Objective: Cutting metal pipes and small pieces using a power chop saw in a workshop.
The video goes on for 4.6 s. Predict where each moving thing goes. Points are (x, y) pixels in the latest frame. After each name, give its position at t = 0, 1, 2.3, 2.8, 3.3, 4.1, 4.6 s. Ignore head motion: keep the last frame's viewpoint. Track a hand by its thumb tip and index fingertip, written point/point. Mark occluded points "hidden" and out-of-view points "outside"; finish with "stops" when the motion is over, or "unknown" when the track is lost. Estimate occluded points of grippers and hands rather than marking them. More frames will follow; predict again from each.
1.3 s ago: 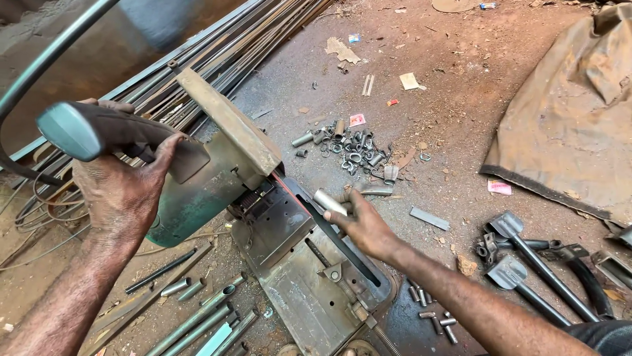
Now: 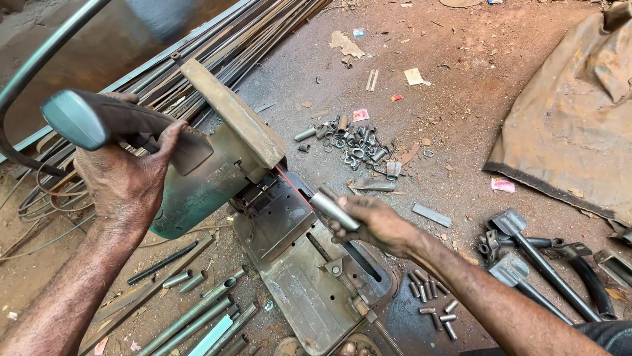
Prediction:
short shiny steel tube: (334, 211) (327, 201) (335, 198) (330, 207) (335, 195) (324, 178) (325, 217)
left hand: (182, 128)/(137, 106) (185, 134)/(134, 105) (185, 137)/(129, 106) (182, 137)/(140, 115) (181, 138)/(133, 110) (181, 133)/(136, 107) (179, 134)/(56, 120)
right hand: (340, 203)/(331, 209) (334, 203)/(331, 202) (339, 200)/(337, 201) (337, 206)/(330, 214) (341, 191)/(339, 193) (333, 193)/(324, 187) (326, 230)/(331, 216)

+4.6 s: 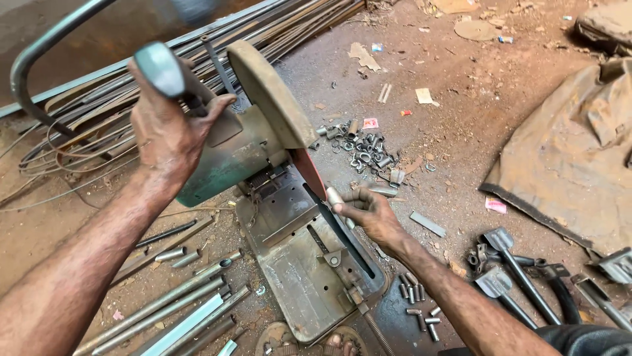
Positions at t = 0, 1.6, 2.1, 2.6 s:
green chop saw: (244, 143) (256, 136) stops
left hand: (222, 101)/(131, 66) (196, 259)/(188, 247) (162, 267)/(174, 243) (185, 258)/(174, 243)

